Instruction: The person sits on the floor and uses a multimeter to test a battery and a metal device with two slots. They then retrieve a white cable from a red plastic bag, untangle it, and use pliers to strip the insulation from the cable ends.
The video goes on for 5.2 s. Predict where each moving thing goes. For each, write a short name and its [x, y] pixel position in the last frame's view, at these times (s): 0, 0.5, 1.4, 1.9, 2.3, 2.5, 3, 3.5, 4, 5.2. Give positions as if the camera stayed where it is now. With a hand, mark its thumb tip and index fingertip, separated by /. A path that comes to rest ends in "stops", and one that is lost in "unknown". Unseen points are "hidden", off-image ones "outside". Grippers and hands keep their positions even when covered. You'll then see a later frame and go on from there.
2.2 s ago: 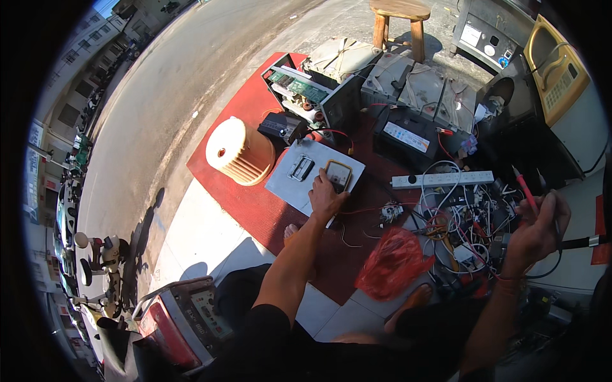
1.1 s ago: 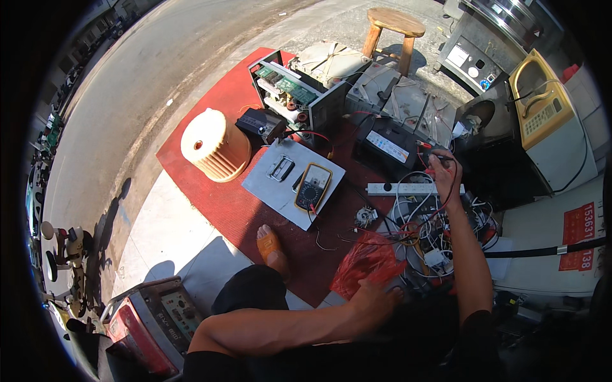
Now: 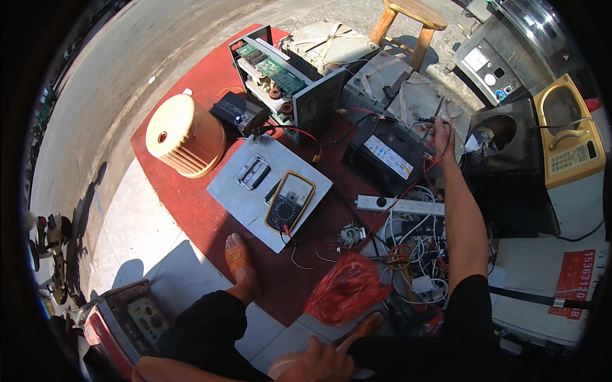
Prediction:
red and black multimeter test probes: [431, 122] [412, 142] [369, 153] [429, 128] [428, 128] [428, 127] [419, 122] [400, 122] stops
left hand: [336, 373]/[348, 351] [341, 371]/[357, 346] [343, 370]/[354, 346] [340, 368]/[354, 341] [338, 365]/[351, 342] [339, 364]/[353, 341] [337, 362]/[358, 337] [337, 363]/[341, 345] [343, 363]/[350, 341] [344, 364]/[343, 346]
right hand: [437, 117]/[430, 118] [410, 133]/[414, 131] [367, 157]/[370, 149] [436, 125]/[434, 121] [436, 124]/[433, 124] [437, 124]/[435, 123] [428, 120]/[425, 118] [411, 124]/[407, 118] stops

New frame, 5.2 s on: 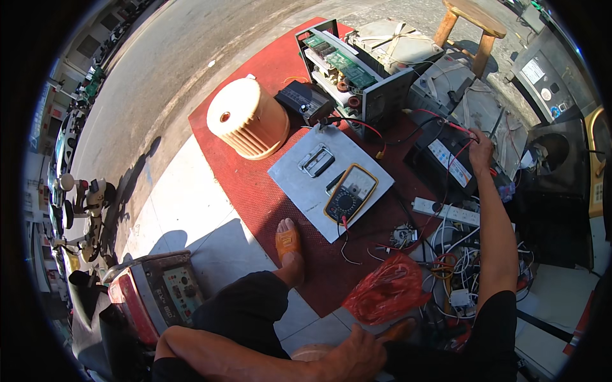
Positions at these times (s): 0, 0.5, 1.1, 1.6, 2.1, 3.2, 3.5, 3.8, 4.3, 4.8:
red and black multimeter test probes: [462, 130] [462, 130] [463, 131] [464, 131] [466, 132] [490, 232] outside outside outside [389, 351]
left hand: [374, 362]/[378, 343] [370, 354]/[374, 340] [334, 206]/[342, 202] [341, 206]/[337, 204] [342, 205]/[340, 203] [348, 199]/[347, 198] [345, 204]/[346, 201] [389, 341]/[386, 322] outside [350, 361]/[356, 353]
right hand: [472, 135]/[471, 128] [472, 135]/[471, 128] [471, 135]/[470, 130] [474, 137]/[473, 129] [476, 139]/[474, 130] [505, 234]/[504, 225] outside outside [402, 378]/[411, 372] [387, 352]/[392, 347]

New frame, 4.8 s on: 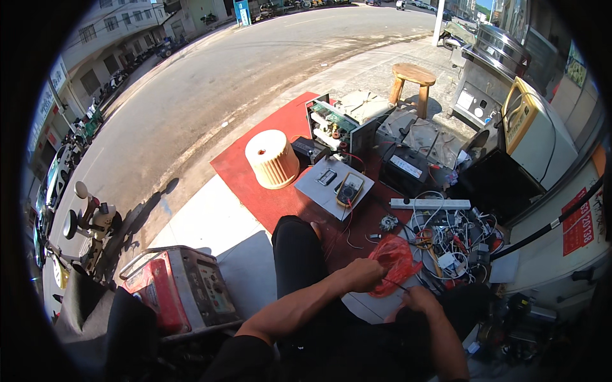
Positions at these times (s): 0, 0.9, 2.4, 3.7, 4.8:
red and black multimeter test probes: [404, 289] [401, 287] [363, 294] [349, 307] [349, 307]
red plastic bag: [393, 265] [393, 265] [393, 265] [371, 275] [364, 286]
left hand: [377, 282]/[379, 277] [376, 284]/[377, 277] [335, 251]/[343, 236] [365, 284]/[359, 275] [349, 305]/[348, 298]
right hand: [402, 296]/[405, 296] [401, 301]/[403, 298] [366, 307]/[368, 305] [370, 300]/[370, 296] [341, 293]/[343, 300]

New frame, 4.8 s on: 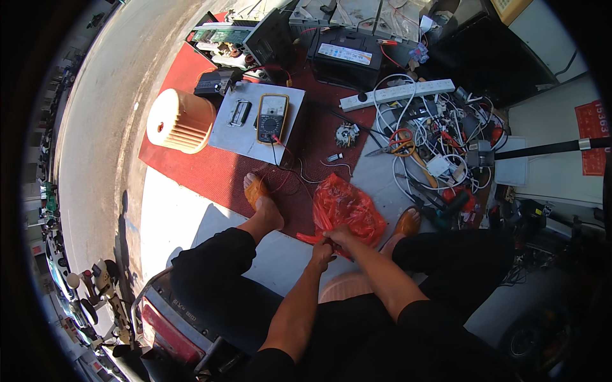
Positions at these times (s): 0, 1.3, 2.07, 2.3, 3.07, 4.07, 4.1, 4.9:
red plastic bag: [346, 212] [374, 231] [376, 221] [374, 223] [390, 234] [347, 240] [344, 236] [334, 173]
small white socket block with black plug: [438, 165] [438, 165] [438, 165] [438, 165] [438, 165] [438, 165] [438, 165] [440, 152]
left hand: [336, 247]/[333, 236] [365, 223]/[362, 214] [355, 218]/[351, 203] [342, 212]/[337, 190] [324, 219]/[327, 207] [296, 228]/[305, 220] [292, 223]/[302, 219] [308, 221]/[303, 228]
right hand: [323, 233]/[328, 239] [385, 210]/[376, 210] [385, 207]/[382, 204] [403, 202]/[395, 202] [459, 210]/[456, 215] [372, 229]/[370, 223] [375, 225]/[373, 219] [437, 161]/[437, 156]

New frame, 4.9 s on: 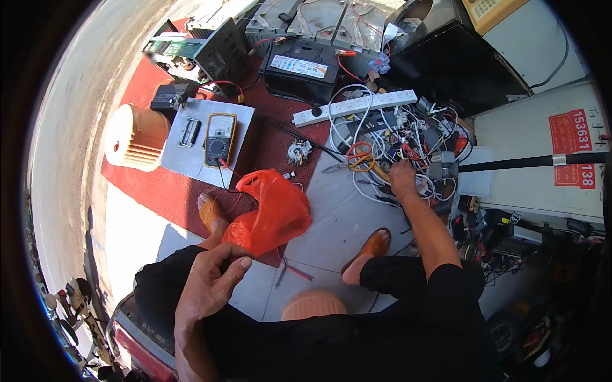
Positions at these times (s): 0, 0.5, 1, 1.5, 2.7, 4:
red plastic bag: [272, 212] [271, 219] [275, 214] [274, 212] [335, 242] [335, 237]
small white socket block with black plug: [399, 166] [390, 204] [388, 205] [407, 157] [406, 152] [406, 152]
left hand: [250, 259]/[248, 263] [260, 270]/[254, 269] [257, 263]/[253, 261] [258, 262]/[253, 261] [272, 268]/[278, 258] [300, 243]/[295, 211]
right hand: [396, 174]/[396, 169] [388, 214]/[395, 206] [389, 201]/[386, 205] [412, 153]/[408, 154] [359, 233]/[356, 223] [324, 233]/[317, 222]

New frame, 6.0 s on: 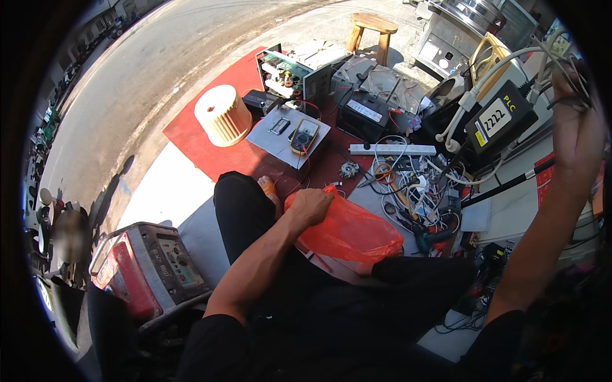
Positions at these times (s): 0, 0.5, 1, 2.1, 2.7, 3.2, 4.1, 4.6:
red plastic bag: [346, 229] [307, 196] [262, 168] [198, 226] stops
white cable bundle with black adapter box: [501, 119] [383, 182] [343, 197] [324, 193] [329, 180] [340, 186] [355, 176] [359, 179]
left hand: [317, 207]/[325, 201] [259, 159]/[271, 142] [211, 122]/[202, 103] [257, 272]/[256, 267] [295, 174]/[298, 182] [332, 146]/[346, 150] [376, 186]/[377, 200] [370, 201]/[368, 206]
right hand: [581, 77]/[566, 64] [399, 167]/[391, 170] [363, 186]/[359, 190] [332, 226]/[333, 217] [339, 211]/[341, 204] [384, 239]/[382, 231] [383, 185]/[379, 189] [385, 190]/[379, 193]

